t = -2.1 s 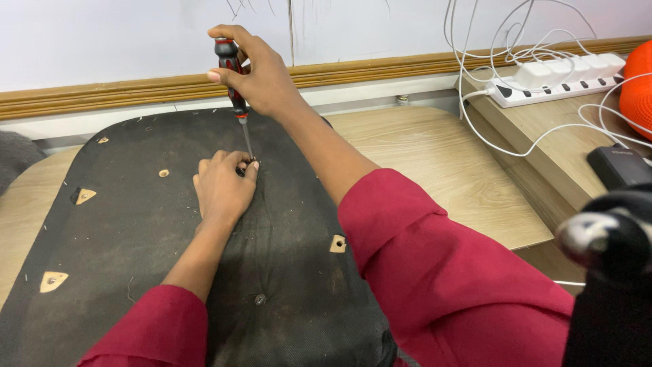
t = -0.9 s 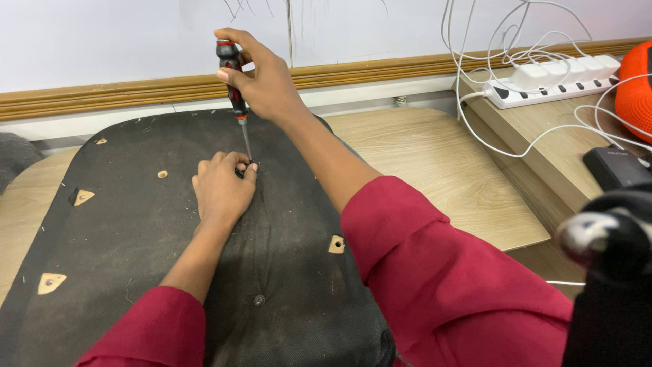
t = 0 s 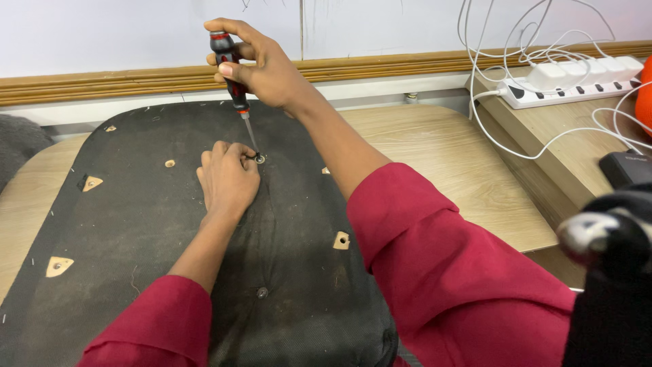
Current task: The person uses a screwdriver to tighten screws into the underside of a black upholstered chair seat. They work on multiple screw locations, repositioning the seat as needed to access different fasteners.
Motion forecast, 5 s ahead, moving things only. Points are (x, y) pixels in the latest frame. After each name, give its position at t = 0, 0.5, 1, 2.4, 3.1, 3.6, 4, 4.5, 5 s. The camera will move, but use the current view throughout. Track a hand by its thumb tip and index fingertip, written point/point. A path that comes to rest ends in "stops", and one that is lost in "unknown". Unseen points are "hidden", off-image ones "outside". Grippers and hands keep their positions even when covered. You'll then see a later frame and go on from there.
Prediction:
red and black screwdriver: (236, 90) (251, 87) stops
right hand: (222, 70)/(212, 27) (240, 55)/(232, 16) (228, 67)/(230, 24) (231, 65)/(232, 23) (228, 66)/(223, 22) (223, 69)/(231, 22) (233, 61)/(236, 17) (232, 68)/(234, 21) (242, 64)/(230, 21)

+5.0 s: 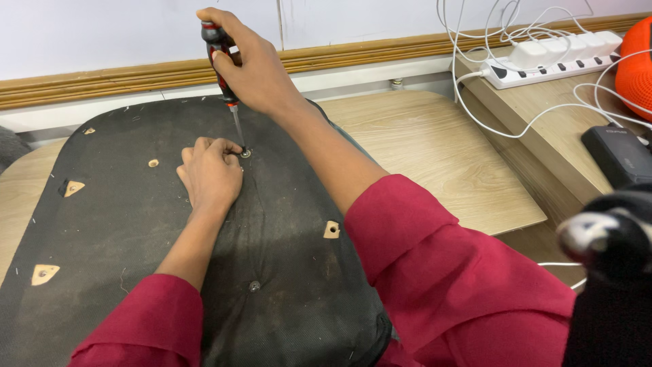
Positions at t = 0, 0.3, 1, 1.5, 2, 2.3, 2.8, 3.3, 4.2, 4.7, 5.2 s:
right hand: (217, 57)/(201, 13) (209, 56)/(195, 12) (206, 54)/(201, 5) (212, 55)/(206, 6) (210, 55)/(204, 8) (211, 52)/(203, 8) (213, 53)/(202, 7) (210, 60)/(203, 9) (224, 57)/(214, 9) (210, 58)/(205, 13) (210, 53)/(201, 9)

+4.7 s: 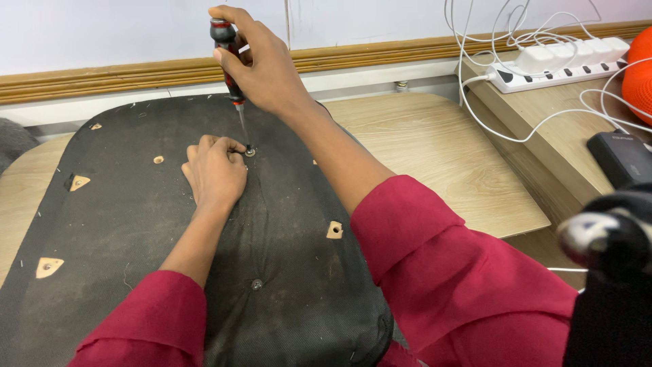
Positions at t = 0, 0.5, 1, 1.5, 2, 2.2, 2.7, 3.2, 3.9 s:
right hand: (218, 54)/(215, 10) (218, 50)/(210, 6) (218, 49)/(214, 7) (231, 50)/(219, 7) (219, 56)/(214, 9) (225, 57)/(215, 9) (215, 57)/(212, 11) stops

